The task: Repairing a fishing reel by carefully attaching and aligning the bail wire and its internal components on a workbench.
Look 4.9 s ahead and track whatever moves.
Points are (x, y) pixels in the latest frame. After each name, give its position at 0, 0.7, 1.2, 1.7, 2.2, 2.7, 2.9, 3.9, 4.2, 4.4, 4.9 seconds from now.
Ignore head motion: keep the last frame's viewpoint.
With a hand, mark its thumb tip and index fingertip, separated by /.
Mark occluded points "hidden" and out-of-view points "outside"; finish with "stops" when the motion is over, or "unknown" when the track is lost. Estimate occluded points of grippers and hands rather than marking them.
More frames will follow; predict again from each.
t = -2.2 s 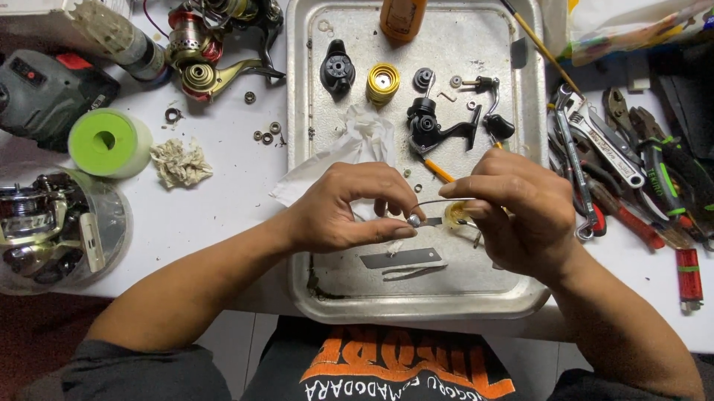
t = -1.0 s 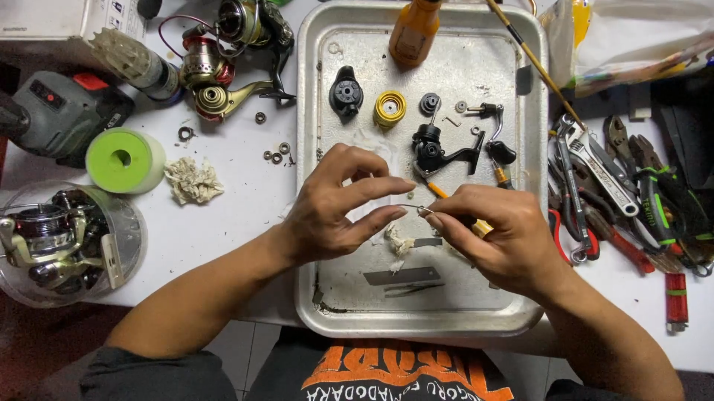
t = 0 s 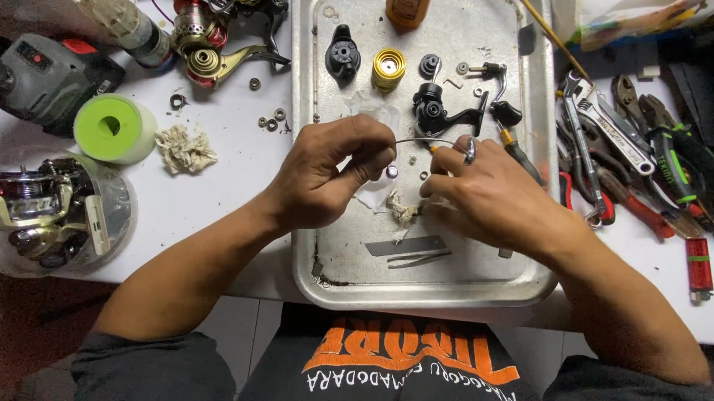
curved metal bail wire: (417, 139) (428, 163) (425, 155) (417, 139) (421, 150) (421, 153) (420, 154) (426, 161) (427, 161) (423, 162) (428, 168)
left hand: (389, 154)/(389, 158) (397, 183)/(398, 182) (400, 182)/(399, 183) (402, 176)/(397, 180) (406, 183)/(405, 187) (407, 184)/(404, 187) (406, 184)/(402, 188) (407, 189)/(400, 190) (407, 189)/(403, 190) (407, 189)/(403, 190) (398, 190)/(396, 193)
right hand: (426, 215)/(426, 197) (442, 191)/(444, 178) (433, 188)/(427, 178) (415, 204)/(408, 186) (420, 205)/(409, 191) (423, 202)/(409, 189) (425, 202)/(410, 188) (420, 201)/(413, 194) (420, 202)/(413, 193) (422, 200)/(409, 189) (433, 206)/(425, 193)

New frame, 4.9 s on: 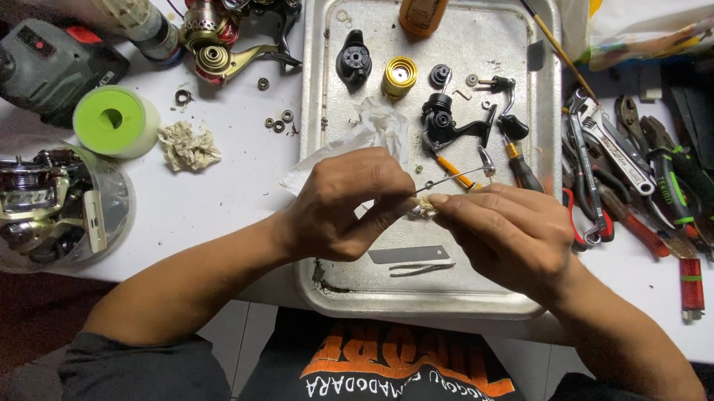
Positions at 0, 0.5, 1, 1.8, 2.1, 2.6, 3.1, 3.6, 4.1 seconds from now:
curved metal bail wire: (444, 179) (438, 170) (429, 164) stops
right hand: (445, 217)/(438, 204) (421, 221)/(422, 204) (434, 217)/(423, 201) (432, 218)/(427, 203) (432, 214)/(425, 198) (433, 218)/(429, 205) (432, 203)/(413, 199) (434, 208)/(421, 204) (438, 212)/(424, 202)

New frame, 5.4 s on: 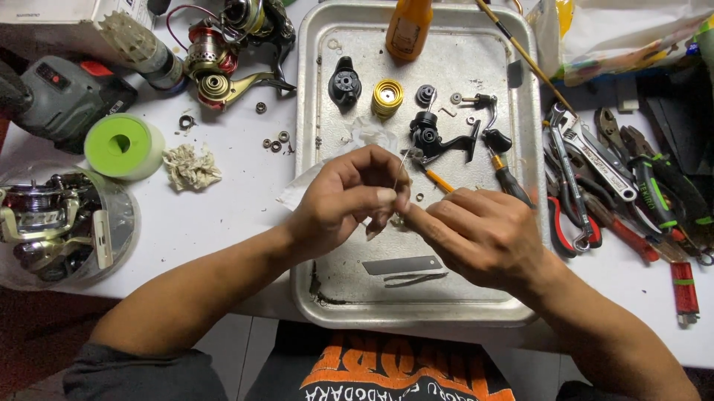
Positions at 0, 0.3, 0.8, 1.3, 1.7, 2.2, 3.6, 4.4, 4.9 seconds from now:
left hand: (396, 192)/(404, 177) (401, 182)/(403, 192) (396, 179)/(401, 190) (391, 177)/(400, 188) (390, 180)/(399, 189) (386, 182)/(395, 190) (390, 185)/(396, 196) (392, 182)/(397, 192) (391, 180)/(397, 189)
right hand: (419, 216)/(405, 208) (406, 222)/(397, 219) (411, 230)/(397, 222) (410, 229)/(397, 223) (411, 233)/(399, 222) (410, 225)/(399, 222) (417, 227)/(406, 221) (410, 225)/(405, 219) (413, 223)/(409, 216)

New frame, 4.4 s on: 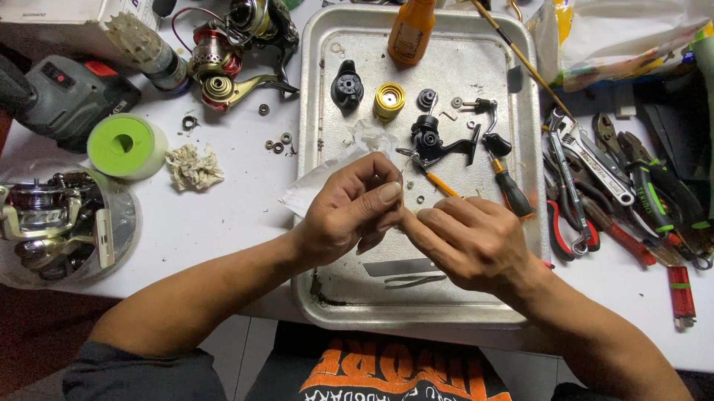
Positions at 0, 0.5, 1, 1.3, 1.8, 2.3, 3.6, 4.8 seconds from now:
curved metal bail wire: (402, 172) (403, 168) (403, 170) (395, 163) (413, 191) (410, 188) (384, 148) (449, 159)
left hand: (394, 185)/(399, 194) (393, 183)/(398, 192) (395, 184)/(401, 193) (381, 176)/(388, 185) (394, 204)/(399, 208) (396, 204)/(401, 205) (369, 155)/(376, 165) (419, 240)/(407, 222)
right hand: (411, 228)/(406, 222) (415, 225)/(410, 219) (410, 222)/(403, 216) (419, 218)/(417, 221) (397, 248)/(392, 242) (421, 226)/(417, 219) (411, 241)/(410, 228) (476, 168)/(473, 166)

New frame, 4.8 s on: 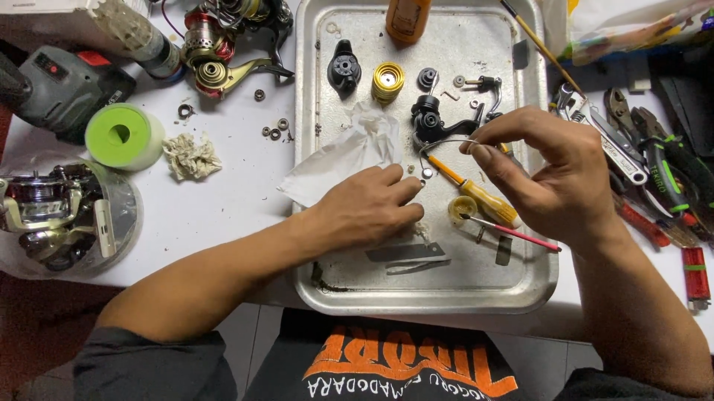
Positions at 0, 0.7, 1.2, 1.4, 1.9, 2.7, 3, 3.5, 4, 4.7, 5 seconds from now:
small crumpled tissue wad: (421, 231) (412, 208) (410, 211) (412, 200) (406, 201) (410, 206) (408, 185) (414, 181) (417, 206) (425, 215) (415, 226)
left hand: (419, 225)/(407, 208) (410, 215)/(387, 209) (409, 208)/(419, 196) (408, 200)/(410, 197) (412, 201)/(388, 201) (409, 204)/(408, 203) (407, 189)/(391, 194) (403, 196)/(404, 192) (391, 206)/(388, 216) (417, 223)/(395, 220) (422, 230)/(393, 220)
right hand: (474, 148)/(471, 147) (488, 145)/(477, 143) (492, 144)/(483, 141) (491, 146)/(481, 143) (495, 147)/(482, 145) (499, 144)/(487, 142) (496, 144)/(486, 142) (500, 142)/(488, 141) (498, 144)/(487, 142) (494, 145)/(484, 143) (493, 151)/(480, 145)

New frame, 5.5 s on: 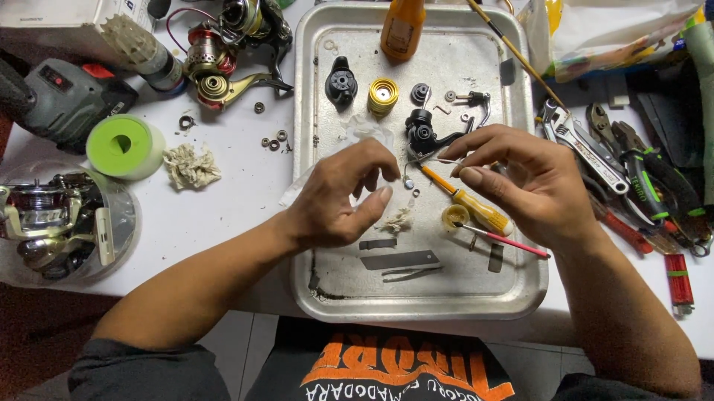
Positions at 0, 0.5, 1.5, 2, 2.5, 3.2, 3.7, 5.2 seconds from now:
curved metal bail wire: (430, 157) (417, 208) (430, 208) (419, 214) (414, 208) (363, 113) (387, 137) (428, 189)
left hand: (385, 192)/(391, 182) (415, 211)/(411, 210) (405, 227)/(410, 224) (399, 215)/(402, 218) (379, 204)/(383, 213) (355, 138)/(356, 136) (372, 153)/(362, 167) (406, 212)/(411, 209)
right hand: (464, 176)/(456, 172) (420, 214)/(424, 206) (446, 197)/(440, 187) (447, 211)/(436, 207) (488, 198)/(472, 192) (468, 163)/(474, 149) (460, 185)/(462, 173) (453, 162)/(453, 156)

